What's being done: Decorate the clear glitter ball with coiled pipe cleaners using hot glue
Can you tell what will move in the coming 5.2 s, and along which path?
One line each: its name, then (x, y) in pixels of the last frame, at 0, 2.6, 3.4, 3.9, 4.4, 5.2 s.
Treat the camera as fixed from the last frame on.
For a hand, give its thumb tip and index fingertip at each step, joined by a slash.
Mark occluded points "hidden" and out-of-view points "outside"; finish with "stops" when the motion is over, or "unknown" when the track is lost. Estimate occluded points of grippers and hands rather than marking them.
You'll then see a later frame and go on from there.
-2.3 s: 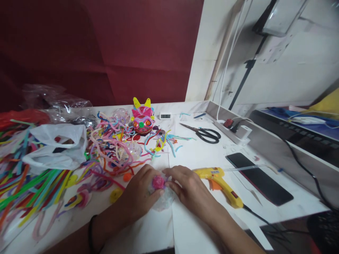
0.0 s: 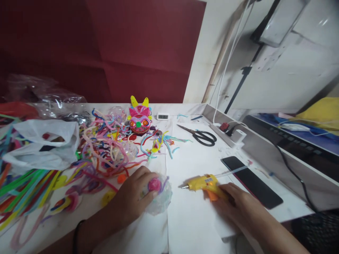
yellow hot glue gun: (210, 186) (197, 190) (198, 190) (198, 190) (198, 190) (196, 188)
left hand: (153, 189)/(160, 181) (154, 190)/(161, 176) (152, 191)/(160, 174) stops
right hand: (218, 197)/(216, 196) (192, 201)/(190, 194) (193, 204)/(193, 191) unknown

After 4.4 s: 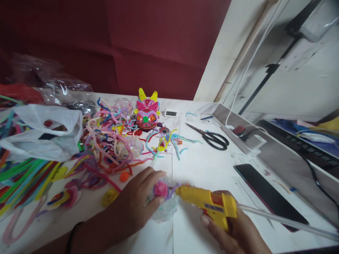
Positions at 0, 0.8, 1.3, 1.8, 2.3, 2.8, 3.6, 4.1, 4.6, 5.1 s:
yellow hot glue gun: (215, 203) (213, 201) (211, 199) (210, 197) (208, 195) (221, 190) (231, 189) stops
left hand: (158, 195)/(167, 177) (156, 194)/(166, 176) (157, 194)/(166, 177) (157, 193)/(166, 176) (156, 193)/(166, 176) (156, 194)/(165, 176) (158, 193)/(166, 176) (157, 193)/(165, 181) (159, 193)/(168, 192) (159, 194)/(170, 185)

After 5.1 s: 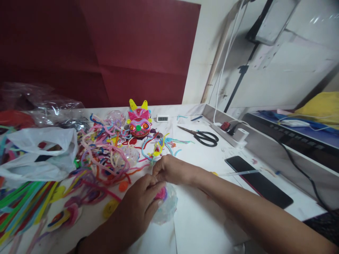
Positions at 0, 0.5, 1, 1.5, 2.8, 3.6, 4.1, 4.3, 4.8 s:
clear glitter ball with pink and purple coil: (164, 202) (162, 203) (160, 203) (159, 202) (160, 203) (161, 201) (161, 200) (160, 197) (157, 194)
left hand: (158, 197)/(168, 187) (159, 198)/(167, 191) (157, 200)/(164, 188) (155, 202)/(161, 172) (153, 199)/(160, 175) (153, 197)/(162, 181) (154, 194)/(161, 179) (156, 189)/(160, 178) (154, 188)/(158, 176)
right hand: (158, 178)/(153, 184) (168, 195)/(165, 195) (166, 193)/(167, 203) (166, 193)/(166, 202) (167, 192)/(168, 204) (169, 216)/(170, 196) (169, 213)/(170, 194) (174, 205)/(168, 190) (177, 204)/(164, 183)

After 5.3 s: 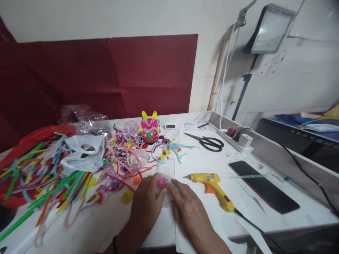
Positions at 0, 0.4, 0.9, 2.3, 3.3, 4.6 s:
clear glitter ball with pink and purple coil: (163, 190) (161, 191) (159, 194) (157, 194) stops
left hand: (160, 187)/(161, 176) (151, 184)/(159, 177) (150, 195)/(157, 181) (152, 181)/(160, 177) stops
right hand: (179, 196)/(165, 183) (175, 205)/(166, 185) (166, 203)/(165, 186) stops

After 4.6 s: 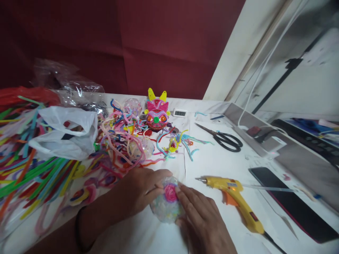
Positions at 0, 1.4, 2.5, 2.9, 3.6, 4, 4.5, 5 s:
clear glitter ball with pink and purple coil: (167, 200) (167, 199) (166, 190) (166, 192) (163, 192) stops
left hand: (160, 185)/(171, 176) (161, 192)/(170, 193) (162, 184)/(164, 177) (163, 185)/(165, 181) (158, 179)/(163, 185) (163, 181)/(168, 178) (163, 182)/(170, 174) (161, 181)/(173, 177)
right hand: (180, 215)/(175, 191) (173, 209)/(173, 188) (178, 196)/(166, 174) (170, 186)/(167, 185) (171, 185)/(167, 186) (170, 185)/(167, 184) (174, 195)/(170, 177) (174, 194)/(169, 180)

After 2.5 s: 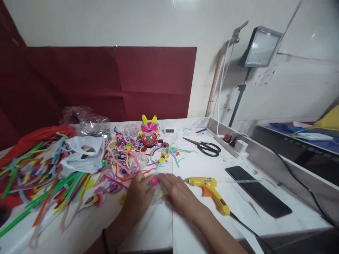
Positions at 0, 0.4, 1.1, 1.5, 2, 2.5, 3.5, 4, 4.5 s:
left hand: (153, 185)/(155, 180) (153, 184)/(156, 184) (150, 181)/(154, 186) (153, 181)/(157, 179) (153, 182)/(159, 176) (152, 182)/(161, 179) stops
right hand: (166, 193)/(156, 176) (159, 185)/(157, 185) (160, 185)/(157, 186) (160, 185)/(157, 185) (162, 192)/(159, 179) (162, 191)/(158, 181) (162, 195)/(160, 180) (168, 192)/(160, 178) (165, 191)/(157, 184)

